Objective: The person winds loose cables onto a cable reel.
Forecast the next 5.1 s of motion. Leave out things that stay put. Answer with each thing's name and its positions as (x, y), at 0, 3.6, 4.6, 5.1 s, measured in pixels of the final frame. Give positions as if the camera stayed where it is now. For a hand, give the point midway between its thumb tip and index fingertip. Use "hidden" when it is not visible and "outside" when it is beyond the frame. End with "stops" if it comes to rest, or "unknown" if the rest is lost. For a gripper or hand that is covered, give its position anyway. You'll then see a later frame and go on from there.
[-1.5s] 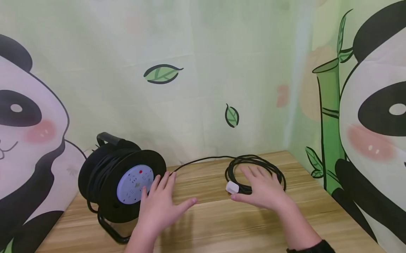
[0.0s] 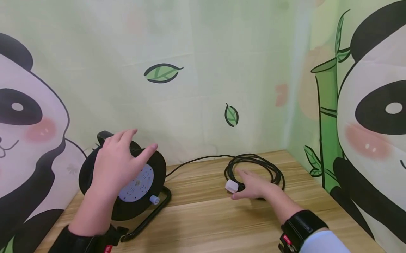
left hand: (148, 137) (120, 143) stops

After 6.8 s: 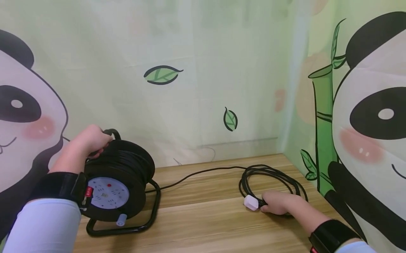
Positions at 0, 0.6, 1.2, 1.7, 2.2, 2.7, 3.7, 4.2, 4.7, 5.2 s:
coiled black cable with white plug: (273, 188) (272, 189) (272, 189) (272, 189) (272, 189) (272, 189) (274, 190) (279, 192) (282, 194) (283, 194)
left hand: (117, 143) (105, 132) (112, 173) (120, 201) (126, 215) (125, 216) (131, 212) (131, 213) stops
right hand: (257, 202) (246, 186) (200, 166) (176, 175) (164, 186) (162, 190) (176, 191) (206, 174) (212, 171) (210, 172)

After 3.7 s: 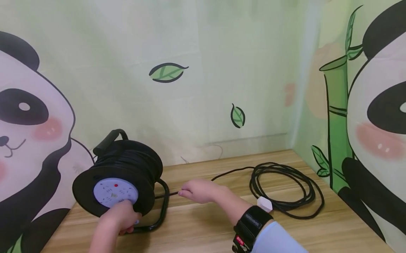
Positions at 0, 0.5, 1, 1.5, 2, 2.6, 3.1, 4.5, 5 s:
coiled black cable with white plug: (285, 189) (290, 191) (294, 192) (294, 192) (291, 196) (286, 198) (279, 199) (262, 202) (264, 201)
left hand: (140, 212) (140, 213) (140, 213) (138, 215) (127, 216) (112, 216) (101, 211) (85, 184) (85, 182)
right hand: (184, 190) (214, 173) (220, 169) (219, 171) (207, 173) (194, 178) (184, 183) (164, 189) (186, 177)

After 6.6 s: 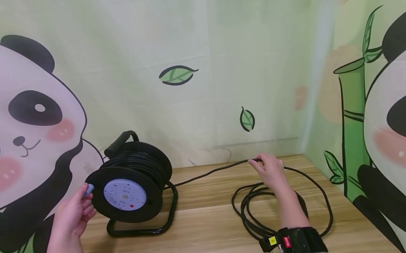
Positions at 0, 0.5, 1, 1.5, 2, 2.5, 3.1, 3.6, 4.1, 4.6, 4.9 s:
coiled black cable with white plug: (273, 208) (271, 209) (270, 212) (254, 217) (244, 221) (235, 224) (235, 223) (236, 224) (232, 224) (236, 224) (236, 224)
left hand: (96, 181) (103, 178) (110, 174) (124, 173) (142, 183) (154, 195) (154, 195) (154, 194) (154, 197) stops
right hand: (245, 159) (236, 161) (223, 165) (208, 166) (192, 174) (181, 180) (181, 183) (196, 184) (232, 168) (245, 166) (244, 166)

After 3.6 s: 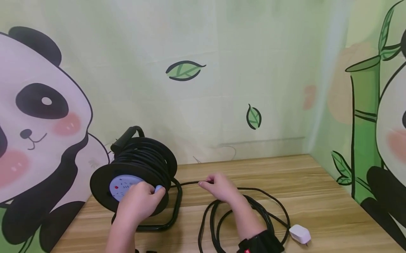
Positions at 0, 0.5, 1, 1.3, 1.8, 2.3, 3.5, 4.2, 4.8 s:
coiled black cable with white plug: (241, 222) (236, 223) (241, 222) (241, 223) (240, 223) (226, 225) (210, 224) (204, 227) (199, 228)
left hand: (159, 191) (160, 194) (161, 194) (161, 195) (162, 198) (162, 204) (145, 215) (129, 214) (118, 209)
right hand: (201, 181) (237, 167) (251, 165) (249, 164) (245, 164) (236, 164) (217, 168) (201, 175) (192, 179)

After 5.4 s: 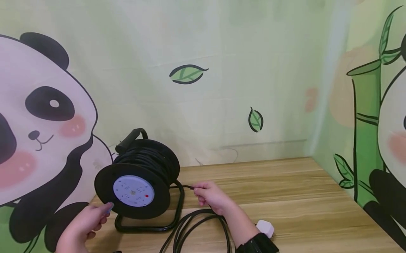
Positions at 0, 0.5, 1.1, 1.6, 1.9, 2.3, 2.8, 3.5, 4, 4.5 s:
coiled black cable with white plug: (200, 229) (205, 230) (220, 223) (244, 218) (254, 215) (264, 215) (281, 218) (283, 217) (282, 217) (279, 219)
left hand: (115, 205) (116, 205) (115, 202) (115, 201) (116, 201) (115, 202) (116, 200) (113, 200) (111, 192) (107, 181)
right hand: (191, 184) (199, 181) (232, 167) (251, 162) (256, 162) (263, 166) (279, 169) (280, 166) (272, 169) (262, 174)

